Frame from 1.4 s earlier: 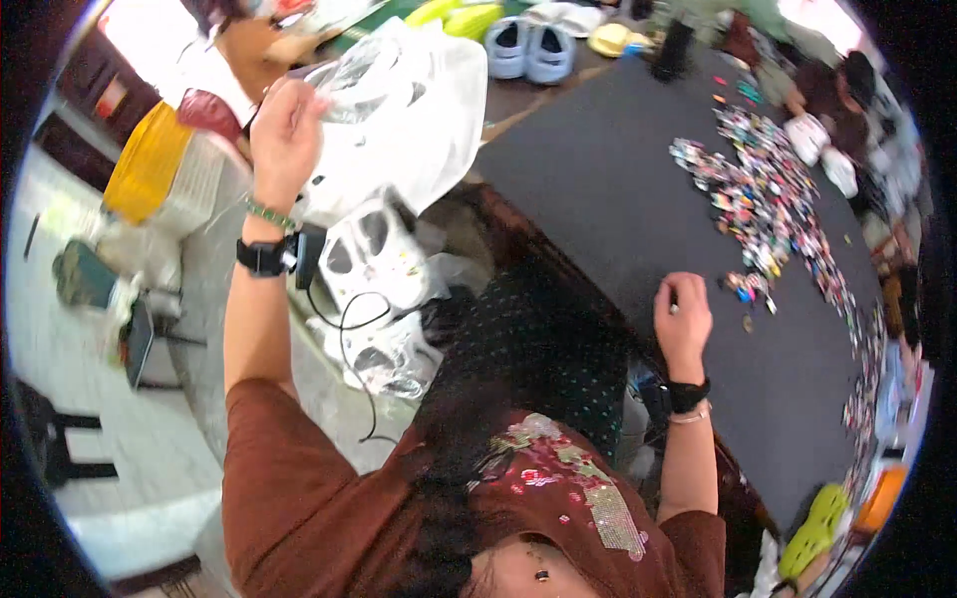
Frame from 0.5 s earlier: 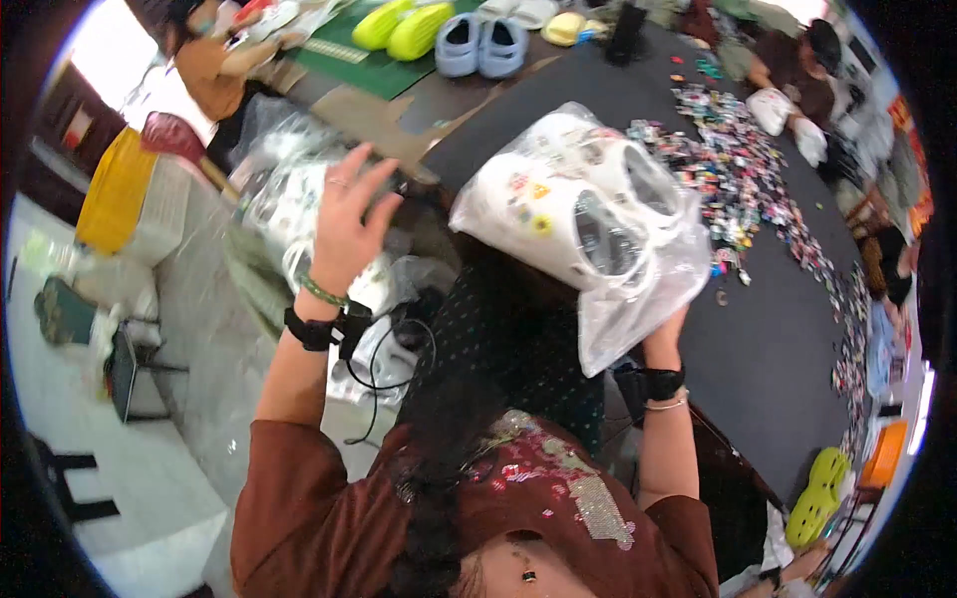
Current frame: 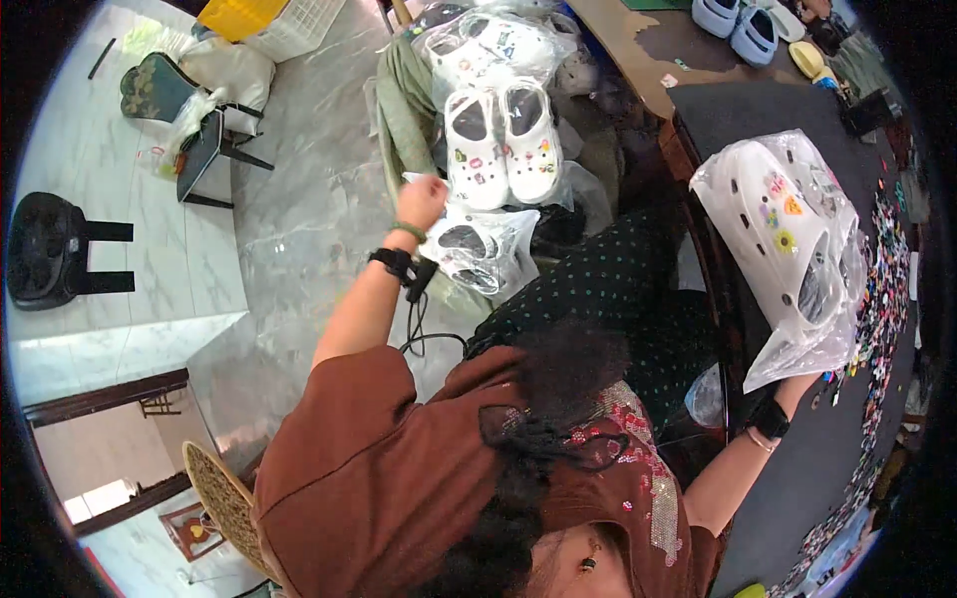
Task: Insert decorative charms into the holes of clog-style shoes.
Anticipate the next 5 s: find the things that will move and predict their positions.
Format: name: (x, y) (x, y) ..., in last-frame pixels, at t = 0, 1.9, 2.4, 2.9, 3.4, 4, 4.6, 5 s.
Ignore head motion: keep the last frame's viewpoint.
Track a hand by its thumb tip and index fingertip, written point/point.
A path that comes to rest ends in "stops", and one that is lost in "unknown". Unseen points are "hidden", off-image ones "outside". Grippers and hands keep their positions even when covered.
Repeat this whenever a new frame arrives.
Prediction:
bagged pair of white clogs with flower charms: (781, 247) (781, 247) (781, 247) (781, 247) (806, 217) (818, 362) hidden hidden
bagged pair of white clogs: (481, 251) (543, 161) (545, 166) (549, 193) (579, 305) hidden hidden hidden
bagged pair of white clogs: (501, 145) hidden hidden (517, 111) (593, 131) hidden hidden hidden
left hand: (449, 192)/(439, 193) (553, 57)/(527, 25) (548, 71)/(526, 65) (487, 70)/(476, 87) outside unknown
right hand: (789, 328)/(798, 317) (782, 357)/(800, 351) (781, 357)/(795, 351) (846, 400)/(842, 390) (881, 312)/(889, 281) (849, 368)/(893, 228) unknown

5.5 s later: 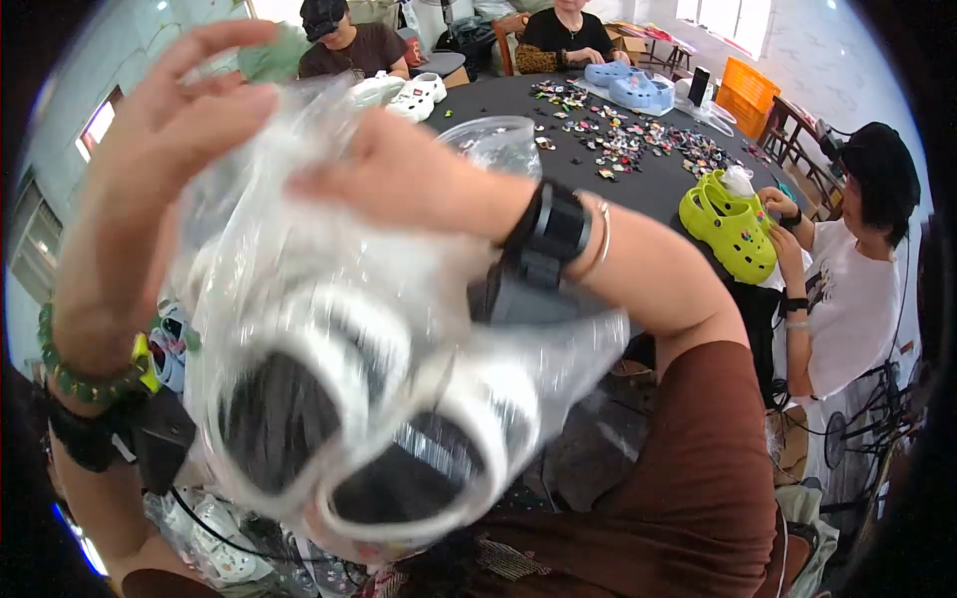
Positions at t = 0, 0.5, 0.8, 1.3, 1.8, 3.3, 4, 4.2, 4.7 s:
bagged pair of white clogs with flower charms: (471, 157) (635, 77) (640, 91) (608, 132) (577, 162) (625, 159) stops
bagged pair of white clogs: (374, 411) (527, 103) (573, 121) (556, 123) hidden (551, 123) stops
clear plastic slipper bag: hidden hidden hidden (216, 545) (216, 545) (228, 536) (167, 425) (237, 400) (234, 419)
left hand: (228, 106)/(248, 62) (93, 428)/(89, 409) (137, 482)/(140, 476) (157, 537)/(155, 529) outside/(197, 595) (198, 555)/(203, 556) (134, 458)/(136, 443) (179, 400)/(184, 384) (209, 451)/(199, 437)
right hand: (297, 186)/(330, 193) (571, 34)/(580, 41) (623, 97)/(633, 106) (580, 122)/(579, 114) (497, 147)/(499, 140) (312, 431)/(299, 422) (307, 435)/(300, 429) (329, 420)/(322, 417) (323, 447)/(310, 433)

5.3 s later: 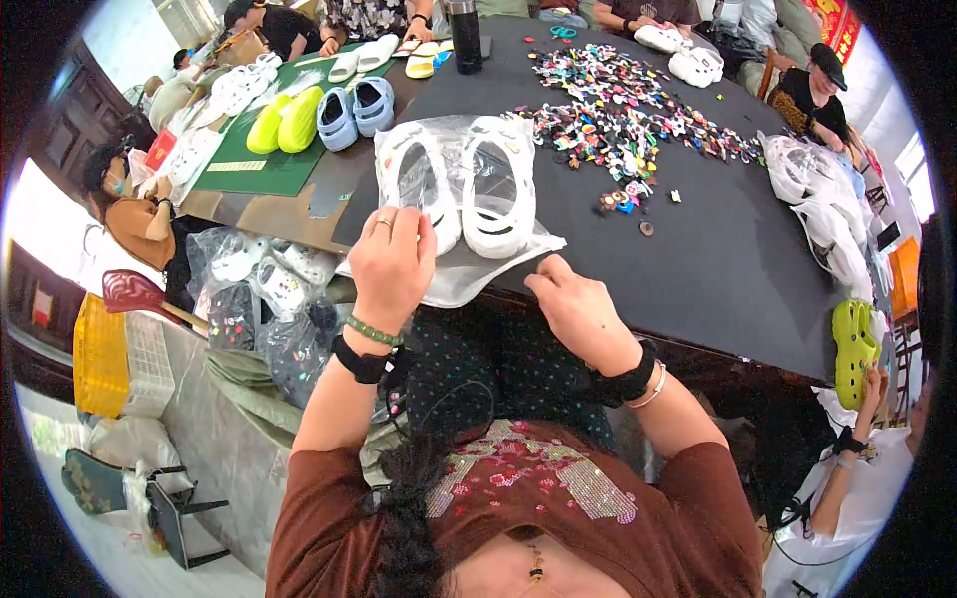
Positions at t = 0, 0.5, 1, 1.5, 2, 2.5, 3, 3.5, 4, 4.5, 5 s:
clear plastic slipper bag: (456, 202) (469, 198) (477, 193) (476, 189) (503, 210) (547, 288) (494, 260) (312, 236) (241, 322) (296, 366) (296, 386)
white clog with blue and pink charms: (416, 182) (418, 183) (433, 192) (433, 192) (458, 210) (504, 341) (555, 320) (567, 254) (466, 192) stops
white clog with round orange charm: (498, 182) (504, 176) (514, 159) (503, 151) (526, 167) (541, 242) (598, 232) (617, 186) (534, 174) (537, 188) (537, 188)
left hand: (424, 221)/(418, 219) (468, 227)/(464, 226) (559, 250)/(551, 244) (555, 247)/(550, 240) (366, 189)/(356, 180) (387, 197)/(431, 207) (352, 163)/(365, 170) (201, 272)/(193, 257) (135, 358)/(130, 343) (160, 409)/(147, 382) (201, 384)/(214, 339)
right hand: (544, 299)/(535, 290) (587, 270)/(570, 244) (526, 247)/(516, 217) (487, 193)/(493, 168) (515, 207)/(517, 182) (568, 302)/(558, 288) (632, 323)/(632, 299) (631, 266)/(654, 257) (492, 197)/(521, 204) (557, 247)/(576, 229) (459, 399)/(424, 337)

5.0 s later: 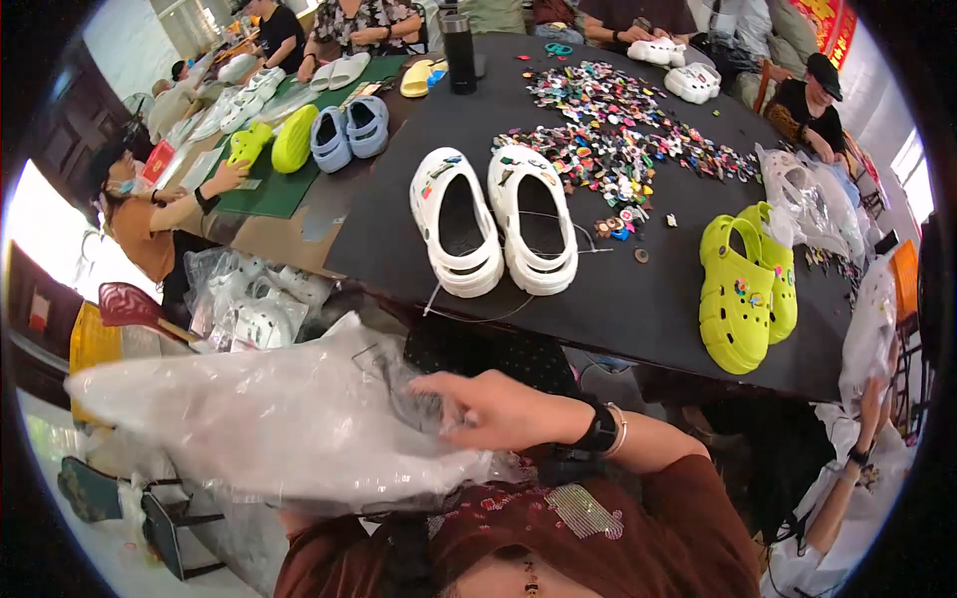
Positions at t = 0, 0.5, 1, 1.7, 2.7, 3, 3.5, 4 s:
clear plastic slipper bag: (292, 419) (402, 284) (427, 332) (441, 414) (412, 300) (389, 293) (311, 217) (330, 197)
left hand: (199, 413)/(210, 370) (367, 373)/(362, 356) (422, 377)/(422, 345) (412, 407)/(419, 400) (392, 342)/(390, 304) (372, 328)/(362, 296) (291, 249)/(284, 230) (310, 231)/(309, 207)
right hand: (451, 435)/(416, 374) (453, 355)/(427, 330) (452, 412)/(447, 403) (469, 402)/(419, 368) (444, 380)/(414, 340) (478, 384)/(437, 363) (611, 292)/(605, 281) (605, 303)/(598, 293)

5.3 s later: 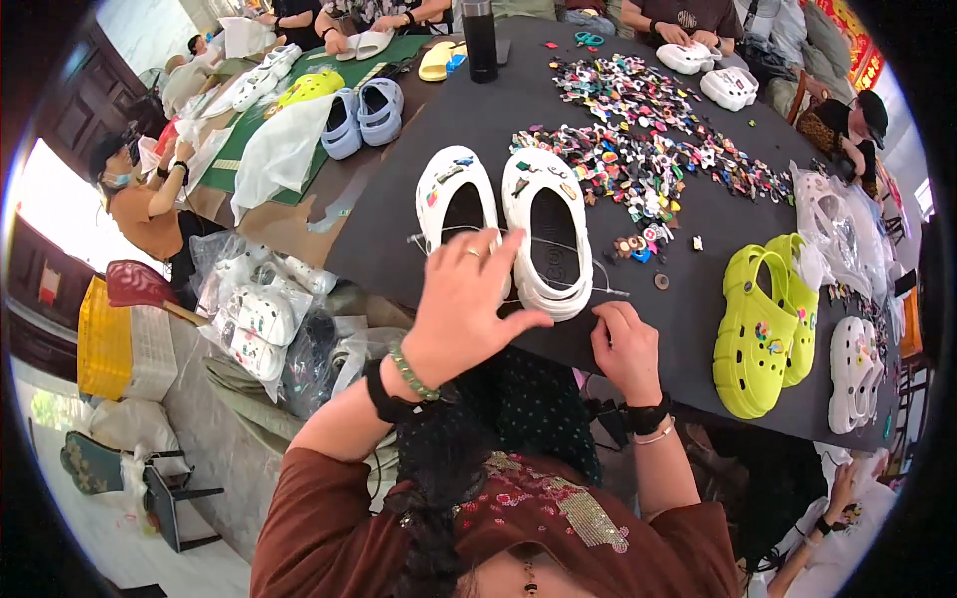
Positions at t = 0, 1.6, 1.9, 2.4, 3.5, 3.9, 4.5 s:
white clog with round orange charm: (547, 232) (547, 232) (547, 232) (547, 232) (454, 257) stops
left hand: (541, 320)/(520, 231) (315, 268)/(346, 269) (270, 264)/(285, 256) (372, 347)/(396, 318) (462, 225)/(456, 234) stops

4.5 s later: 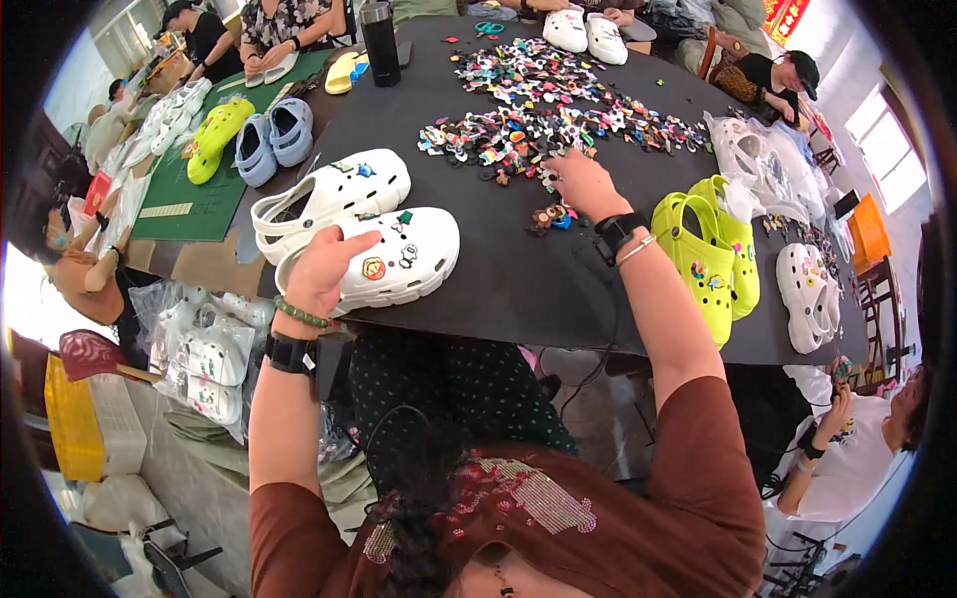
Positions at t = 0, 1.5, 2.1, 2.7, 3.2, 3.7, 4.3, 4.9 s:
white clog with round orange charm: (377, 259) (372, 268) (366, 273) (363, 276) (368, 278) (367, 280) (370, 266) (385, 249)
small yellow shoe charm: hidden (553, 190) (392, 237) (385, 246) hidden hidden (389, 234) (393, 226)
left hand: (377, 233)/(373, 233) (374, 233)/(378, 235) (359, 227)/(377, 224) (367, 235)/(378, 237) (371, 249)/(369, 250) (368, 254)/(375, 250) (373, 215)/(383, 233) (381, 236)/(353, 252)
right hand: (560, 180)/(550, 165) (552, 198)/(558, 187) (395, 246)/(403, 232) (388, 249)/(398, 238) (387, 251)/(390, 241) (383, 262)/(377, 213) (403, 241)/(403, 207) (573, 268)/(579, 259)

